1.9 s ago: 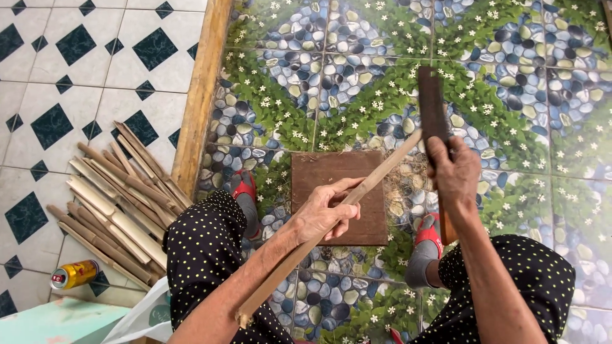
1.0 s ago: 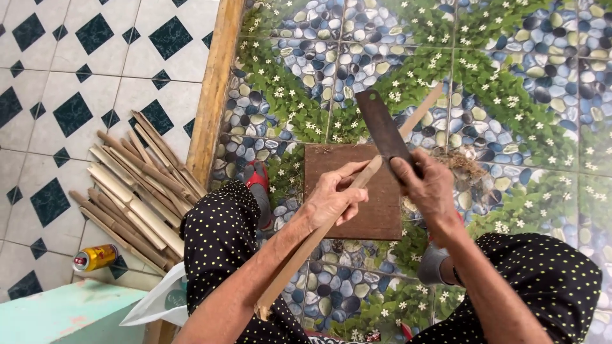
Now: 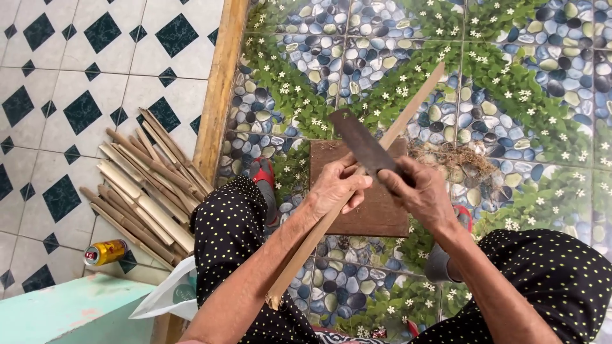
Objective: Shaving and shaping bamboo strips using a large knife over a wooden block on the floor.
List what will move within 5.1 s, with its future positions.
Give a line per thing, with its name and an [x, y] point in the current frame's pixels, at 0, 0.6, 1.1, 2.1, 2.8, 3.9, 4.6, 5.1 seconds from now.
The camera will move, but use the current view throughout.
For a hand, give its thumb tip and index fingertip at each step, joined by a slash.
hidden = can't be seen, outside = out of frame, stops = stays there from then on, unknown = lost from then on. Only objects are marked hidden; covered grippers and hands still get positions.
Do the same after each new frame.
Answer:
split bamboo strip: [361, 176] [375, 178] [386, 163] [388, 161] [379, 161] [365, 158] [375, 157] [377, 156]
large knife with wooden handle: [388, 172] [431, 153] [434, 151] [435, 149] [421, 155] [399, 170] [406, 160] [411, 156]
left hand: [367, 184]/[370, 155] [377, 185]/[386, 165] [367, 194]/[375, 180] [367, 195]/[375, 168] [359, 194]/[369, 167] [356, 185]/[362, 158] [368, 183]/[372, 157] [370, 184]/[375, 156]
right hand: [381, 173]/[389, 182] [428, 140]/[418, 137] [427, 147]/[428, 143] [429, 131]/[428, 148] [417, 146]/[411, 158] [392, 164]/[394, 176] [410, 164]/[403, 153] [414, 163]/[409, 156]

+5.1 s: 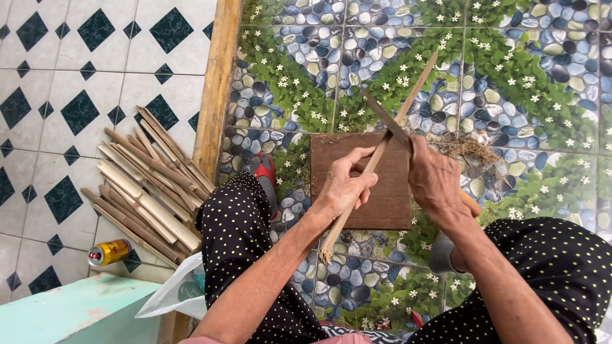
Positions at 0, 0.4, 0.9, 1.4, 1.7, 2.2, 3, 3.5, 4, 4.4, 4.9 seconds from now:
split bamboo strip: [380, 151] [379, 150] [382, 147] [382, 148] [378, 146] [423, 146] [329, 128] [311, 135] [306, 135] [306, 134] [298, 125]
large knife with wooden handle: [414, 149] [400, 154] [408, 153] [406, 154] [419, 143] [468, 134] [433, 150] [448, 143] [428, 157] [417, 168] [397, 178]
left hand: [373, 179]/[377, 151] [375, 177]/[378, 153] [375, 175]/[379, 151] [374, 172]/[379, 150] [373, 168]/[377, 148] [394, 194]/[405, 165] [359, 148]/[359, 142] [340, 137]/[331, 135] [333, 139]/[324, 133] [326, 134]/[322, 128] [271, 115]/[269, 104]
right hand: [417, 156]/[413, 150] [406, 156]/[401, 151] [414, 153]/[409, 143] [411, 152]/[407, 145] [424, 148]/[423, 148] [450, 112]/[452, 138] [412, 153]/[400, 148] [428, 138]/[419, 132] [422, 142]/[416, 137] [412, 152]/[408, 148] [390, 157]/[392, 159]

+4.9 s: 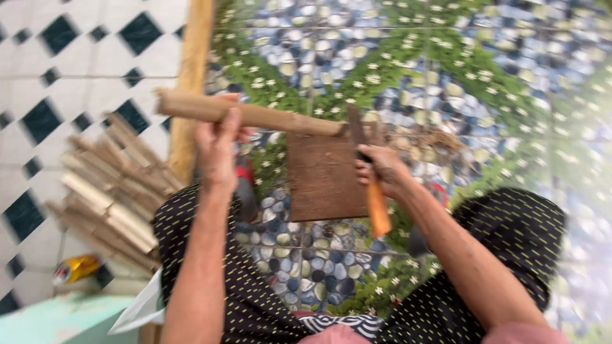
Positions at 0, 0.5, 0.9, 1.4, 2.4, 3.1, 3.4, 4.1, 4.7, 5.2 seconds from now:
split bamboo strip: [263, 117] [269, 118] [264, 122] [259, 118] [259, 122] [258, 123] [258, 123] [264, 123] [267, 122] [318, 135]
large knife with wooden handle: [367, 166] [358, 163] [371, 167] [367, 170] [367, 178] [359, 177] [359, 178] [335, 178] [357, 148] [365, 139]
left hand: [235, 107]/[234, 98] [244, 115]/[233, 93] [248, 114]/[235, 108] [235, 107]/[227, 107] [237, 113]/[231, 103] [240, 115]/[233, 106] [241, 115]/[234, 106] [236, 109]/[223, 110] [258, 120]/[256, 110] [305, 129]/[321, 121]
right hand: [358, 146]/[361, 149] [356, 147]/[350, 145] [364, 149]/[363, 151] [360, 151]/[361, 156] [359, 158]/[359, 163] [355, 158]/[357, 165] [355, 160]/[357, 166] [326, 157]/[330, 170] [342, 147]/[345, 146] [346, 134]/[344, 131]

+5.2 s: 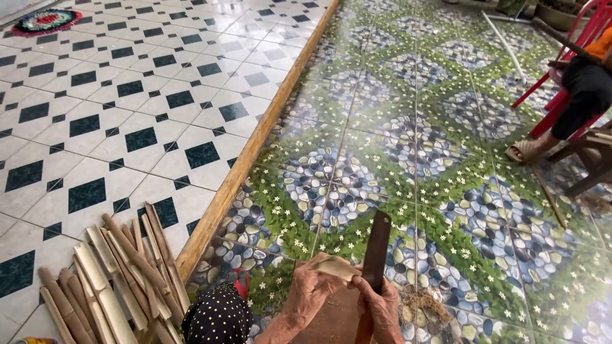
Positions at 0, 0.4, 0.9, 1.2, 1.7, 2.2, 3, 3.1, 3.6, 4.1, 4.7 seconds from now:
split bamboo strip: [337, 270] [386, 268] [364, 267] [371, 282] [351, 287] [333, 268] [326, 264] [323, 267] [323, 262] [328, 262] [333, 265]
large knife with wooden handle: [372, 285] [388, 276] [389, 282] [414, 275] [404, 284] [386, 292] [380, 306] [376, 310] [375, 306] [379, 303] [380, 304]
left hand: [332, 264]/[344, 261] [356, 305]/[360, 291] [360, 305]/[359, 284] [361, 313]/[368, 295] [354, 294]/[365, 279] [339, 269]/[336, 260] [330, 261]/[330, 253] [329, 263]/[330, 255] [331, 264]/[332, 249] [334, 264]/[335, 251] [340, 266]/[341, 254]
right hand: [358, 276]/[355, 272] [386, 275]/[372, 268] [393, 265]/[382, 260] [413, 260]/[404, 253] [407, 262]/[409, 270] [376, 278]/[368, 279] [370, 290]/[374, 292] [365, 292]/[369, 292] [369, 285]/[367, 285] stops

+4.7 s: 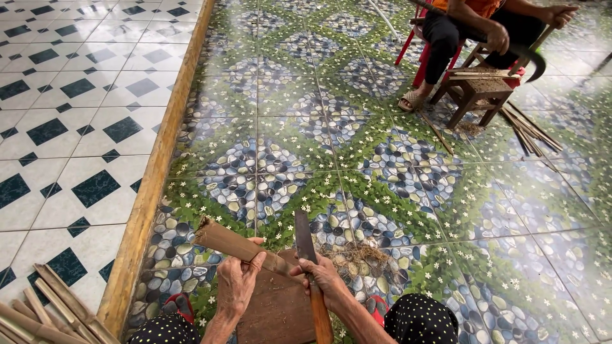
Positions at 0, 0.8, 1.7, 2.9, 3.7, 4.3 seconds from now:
split bamboo strip: [258, 255] [236, 252] [226, 257] [234, 256] [233, 256] [243, 254]
large knife with wooden handle: [312, 273] [320, 279] [307, 285] [287, 285] [281, 287] [281, 284]
left hand: [263, 254]/[262, 243] [243, 250]/[240, 248] [233, 257]/[229, 252] [238, 257]/[230, 254] [239, 255]/[230, 255] [248, 261]/[244, 254]
right hand: [300, 259]/[301, 259] [315, 266]/[314, 268] [299, 264]/[299, 275] [282, 264]/[280, 276] [275, 267]/[274, 282] [273, 265]/[274, 280]

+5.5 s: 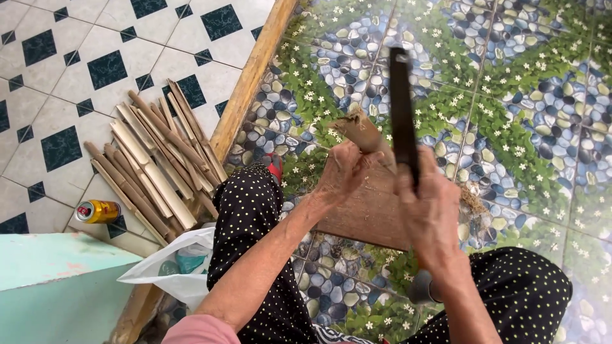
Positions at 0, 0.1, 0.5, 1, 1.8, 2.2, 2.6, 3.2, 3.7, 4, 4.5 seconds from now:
split bamboo strip: [371, 141] [364, 138] [373, 145] [378, 153] [381, 154] [379, 157] [377, 160] [376, 158] [358, 160] [347, 134] [347, 138]
large knife with wooden handle: [409, 177] [393, 174] [400, 187] [403, 196] [406, 194] [410, 201] [412, 215] [422, 209] [409, 220] [414, 228] [424, 206]
left hand: [373, 155]/[365, 162] [374, 156]/[364, 165] [381, 157]/[372, 163] [374, 157]/[369, 158] [383, 162]/[376, 154] [385, 166]/[384, 162] [381, 168]/[378, 165] [387, 163]/[394, 155] [366, 170]/[379, 166] [349, 137]/[350, 125] [351, 132]/[347, 119]
right hand: [407, 169]/[403, 162] [392, 172]/[388, 155] [406, 192]/[397, 178] [409, 204]/[400, 195] [405, 205]/[400, 190] [418, 213]/[410, 204] [406, 225]/[411, 213] [410, 201]/[413, 197] [408, 212]/[409, 211] [404, 218]/[412, 213] [428, 195]/[426, 196]

